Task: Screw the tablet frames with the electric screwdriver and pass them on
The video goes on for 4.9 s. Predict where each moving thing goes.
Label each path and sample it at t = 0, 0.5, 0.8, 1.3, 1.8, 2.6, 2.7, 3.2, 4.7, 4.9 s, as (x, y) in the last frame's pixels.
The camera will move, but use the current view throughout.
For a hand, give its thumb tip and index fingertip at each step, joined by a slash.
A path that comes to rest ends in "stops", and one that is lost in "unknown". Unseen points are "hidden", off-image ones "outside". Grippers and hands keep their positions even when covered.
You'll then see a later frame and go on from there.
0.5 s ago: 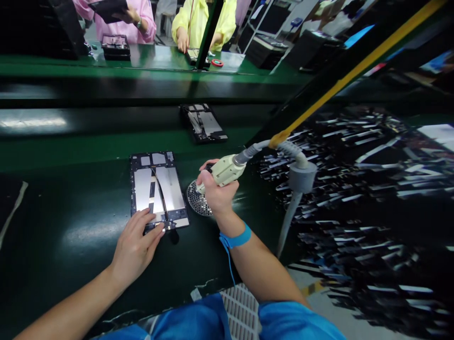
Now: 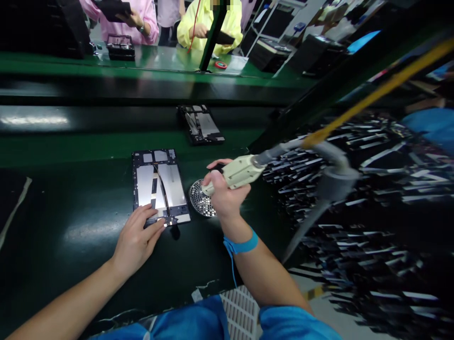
pale green electric screwdriver: (238, 173) (205, 206) (201, 209) (244, 183) (231, 168) (198, 207) (197, 207) (186, 211) (225, 189) (228, 186)
black and silver tablet frame: (160, 187) (148, 189) (149, 188) (163, 187) (162, 188) (145, 191) (144, 191) (140, 191) (77, 133) (77, 133)
black and silver tablet frame: (201, 124) (201, 124) (201, 124) (201, 124) (201, 124) (201, 124) (201, 124) (201, 124) (142, 124) (146, 133)
left hand: (158, 227)/(165, 221) (160, 226)/(167, 220) (159, 226)/(165, 222) (158, 227)/(164, 221) (158, 228)/(165, 221) (162, 230)/(164, 215) (163, 229)/(165, 216) (159, 228)/(165, 215) (130, 127)/(124, 127) unknown
right hand: (212, 171)/(216, 167) (173, 212)/(176, 194) (167, 215)/(173, 199) (205, 180)/(208, 173) (208, 166)/(213, 162) (162, 215)/(167, 198) (162, 214)/(166, 197) (154, 217)/(160, 202) (200, 190)/(204, 180) (203, 186)/(208, 178)

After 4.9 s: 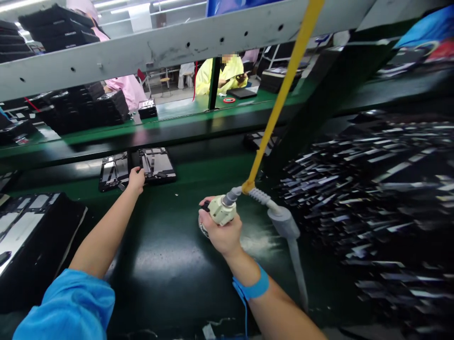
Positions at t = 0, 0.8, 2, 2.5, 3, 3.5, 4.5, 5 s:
pale green electric screwdriver: (221, 210) (219, 202) (215, 205) (223, 201) (221, 203) (224, 207) (194, 221) (226, 194)
black and silver tablet frame: (162, 170) (177, 248) (177, 247) (166, 216) (163, 213) (159, 212) stops
right hand: (199, 210)/(203, 203) (197, 207)/(200, 202) (195, 209)/(198, 203) (201, 204)/(205, 197) (200, 206)/(205, 200) (199, 207)/(204, 202) (175, 223)/(179, 213) (206, 194)/(211, 192)

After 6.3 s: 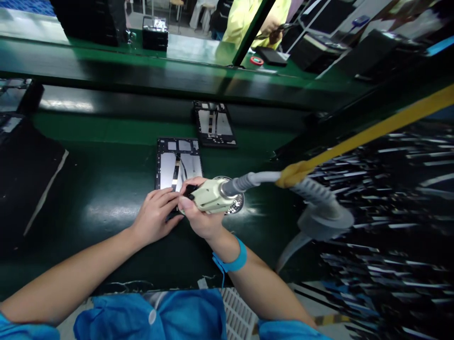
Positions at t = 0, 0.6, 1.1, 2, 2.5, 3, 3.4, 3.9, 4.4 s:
pale green electric screwdriver: (211, 195) (276, 185) (264, 190) (271, 183) (267, 182) (271, 185) (272, 176) (253, 169) (253, 167)
black and silver tablet frame: (179, 170) (166, 127) (78, 112) stops
black and silver tablet frame: (215, 124) (215, 124) (210, 144) (197, 206) (200, 208) (195, 204) (187, 199) (184, 185) (183, 184)
left hand: (178, 213)/(184, 200) (150, 157)/(150, 152) unknown
right hand: (180, 198)/(185, 185) (240, 180)/(244, 174) (238, 184)/(245, 177) (241, 179)/(246, 171) (237, 180)/(242, 174) (240, 182)/(244, 174) (240, 172)/(244, 167) (225, 166)/(230, 162) (228, 165)/(233, 161)

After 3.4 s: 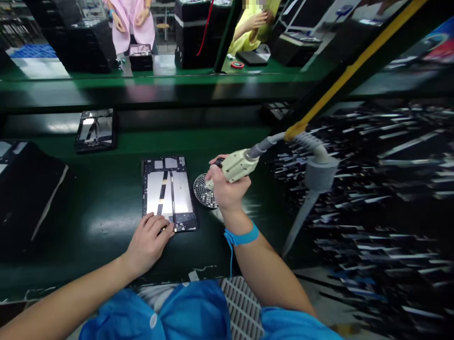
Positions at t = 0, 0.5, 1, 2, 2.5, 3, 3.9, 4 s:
pale green electric screwdriver: (238, 165) (223, 161) (223, 160) (188, 196) (230, 159) (230, 160) (185, 195) (178, 199)
black and silver tablet frame: (168, 194) (165, 182) (163, 181) (159, 175) (162, 178) (162, 178) (155, 173) (157, 175)
left hand: (168, 229)/(174, 224) (167, 220)/(174, 216) (165, 218)/(172, 214) (164, 215)/(174, 212) (165, 215)/(172, 211) (165, 215)/(173, 211) (169, 219)/(171, 200) (168, 219)/(171, 203)
right hand: (211, 165)/(215, 160) (200, 162)/(205, 158) (202, 160)/(207, 157) (162, 203)/(168, 191) (208, 158)/(213, 156) (206, 159)/(212, 155) (157, 202)/(162, 190) (154, 205)/(160, 198)

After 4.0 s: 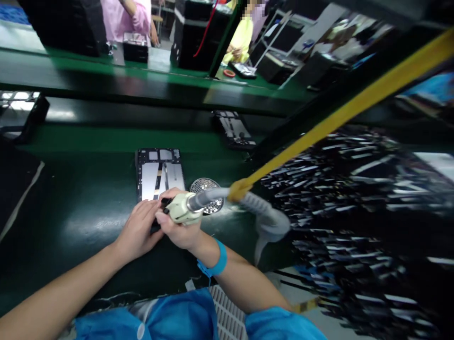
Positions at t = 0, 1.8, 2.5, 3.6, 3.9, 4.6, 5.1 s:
pale green electric screwdriver: (183, 208) (253, 190) (234, 173) (230, 178) (228, 176) (221, 173) (210, 195)
black and silver tablet frame: (160, 179) (45, 117) stops
black and silver tablet frame: (234, 129) (219, 133) (176, 213) (168, 200) (168, 193) (167, 190) (161, 186)
left hand: (164, 225)/(168, 207) (176, 129)/(170, 127) (152, 235)/(154, 222) (157, 235)/(166, 231) (156, 228)/(165, 223) (155, 225)/(165, 220) (160, 219)/(167, 216)
right hand: (157, 214)/(162, 206) (230, 185)/(233, 178) (210, 174)/(213, 167) (205, 179)/(209, 172) (203, 176)/(206, 170) (198, 172)/(203, 166) (179, 199)/(184, 186)

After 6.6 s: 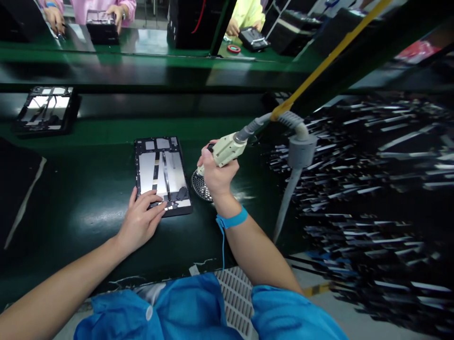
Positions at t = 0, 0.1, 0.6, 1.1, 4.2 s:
pale green electric screwdriver: (228, 149) (229, 149) (204, 180) (189, 189) hidden
black and silver tablet frame: (162, 176) (163, 175) (154, 176) (152, 174) (92, 105)
left hand: (160, 210)/(168, 206) (160, 210)/(167, 206) (167, 217)/(166, 192) (164, 215)/(166, 189) outside
right hand: (203, 150)/(209, 144) (203, 150)/(209, 144) (172, 183)/(179, 170) (157, 197)/(162, 181) unknown

